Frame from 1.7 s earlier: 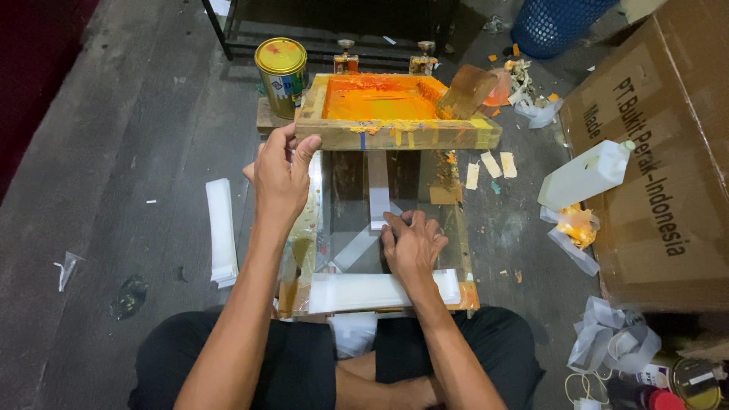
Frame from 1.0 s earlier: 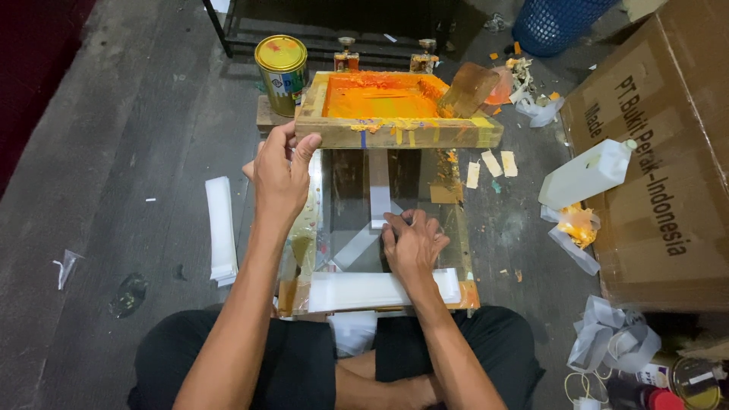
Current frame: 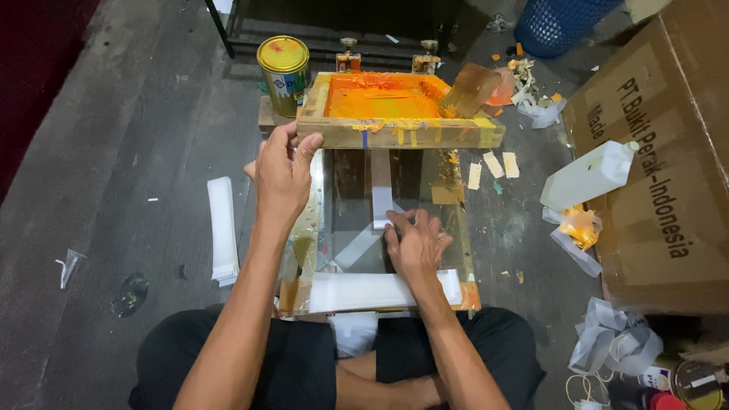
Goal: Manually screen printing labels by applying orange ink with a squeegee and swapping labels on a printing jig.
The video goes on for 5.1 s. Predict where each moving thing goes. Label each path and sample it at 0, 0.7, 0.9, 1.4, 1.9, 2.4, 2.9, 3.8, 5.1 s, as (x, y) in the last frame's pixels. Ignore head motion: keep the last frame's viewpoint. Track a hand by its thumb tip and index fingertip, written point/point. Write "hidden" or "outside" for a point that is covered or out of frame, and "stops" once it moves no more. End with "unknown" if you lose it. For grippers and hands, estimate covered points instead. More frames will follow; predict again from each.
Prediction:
wooden screen printing frame with orange ink: (394, 107) (390, 126) (389, 139) (391, 150) (378, 144) stops
wooden squeegee: (468, 91) (468, 91) (468, 91) (468, 91) (447, 190) (397, 136) (381, 145) (388, 139) (385, 123)
left hand: (317, 132)/(305, 125) (329, 175)/(310, 159) (333, 210)/(313, 189) (334, 232)/(323, 213) (345, 162)/(319, 160) (337, 154)/(321, 151) (328, 155)/(316, 148) (325, 151)/(316, 144) (330, 144)/(318, 136)
right hand: (387, 227)/(388, 216) (390, 247)/(387, 237) (393, 249)/(390, 238) (401, 247)/(399, 233) (432, 214)/(462, 202) (396, 157)/(398, 139) (388, 163)/(380, 148) (398, 153)/(389, 141) (392, 137)/(391, 121)

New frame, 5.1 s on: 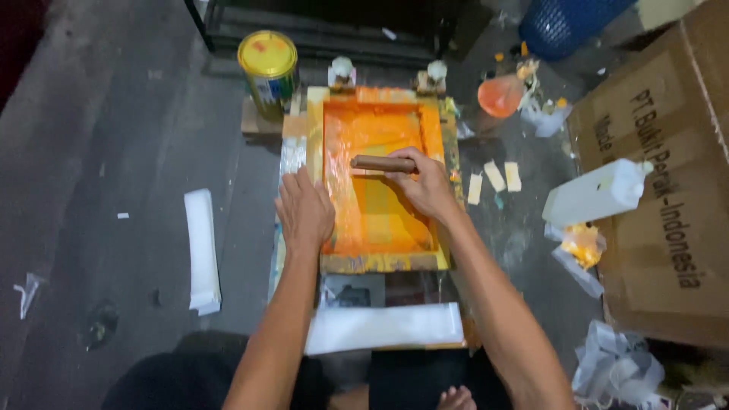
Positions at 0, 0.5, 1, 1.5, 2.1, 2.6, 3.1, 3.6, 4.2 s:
wooden squeegee: (383, 165) (379, 221) (385, 252) (380, 167) (386, 243) (389, 218) (379, 183) (388, 254) (381, 157)
right hand: (389, 174)/(389, 158) (387, 226)/(382, 213) (404, 259)/(389, 245) (384, 176)/(384, 160) (398, 250)/(395, 229) (398, 226)/(393, 209) (390, 192)/(385, 177) (409, 261)/(394, 247) (390, 166)/(387, 153)

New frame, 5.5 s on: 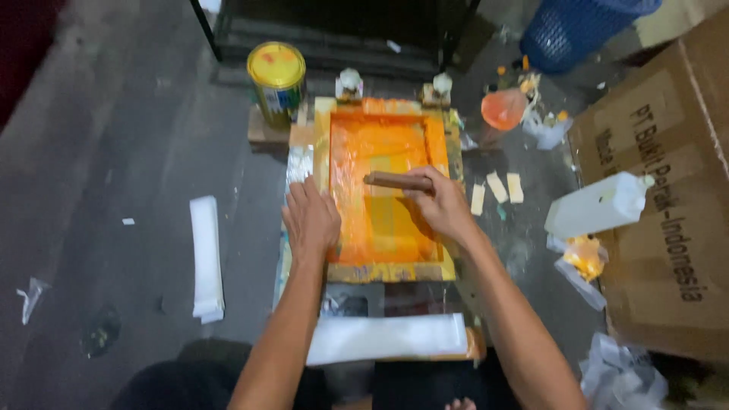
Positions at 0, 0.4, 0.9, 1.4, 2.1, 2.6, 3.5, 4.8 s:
wooden squeegee: (398, 182) (387, 192) (393, 253) (394, 183) (386, 250) (390, 220) (390, 250) (387, 252)
right hand: (409, 193)/(404, 179) (398, 201)/(393, 186) (408, 258)/(397, 246) (404, 197)/(399, 179) (406, 257)/(389, 243) (413, 228)/(395, 213) (409, 256)/(395, 242) (413, 259)/(391, 242)

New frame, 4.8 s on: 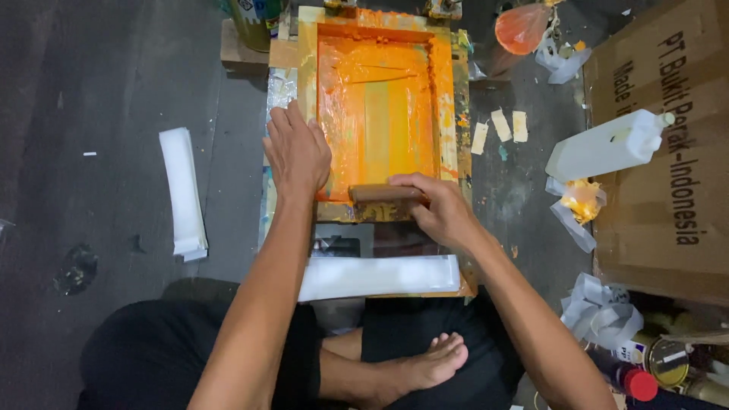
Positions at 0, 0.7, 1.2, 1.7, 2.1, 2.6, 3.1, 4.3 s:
wooden squeegee: (387, 196) (379, 92) (386, 186) (388, 188) (381, 94) (387, 194) (387, 155) (384, 177)
right hand: (416, 203)/(392, 184) (390, 103)/(383, 85) (402, 185)/(389, 174) (409, 195)/(390, 177) (392, 107)/(384, 86) (411, 201)/(392, 185) (409, 167)/(391, 147) (410, 190)/(387, 168)

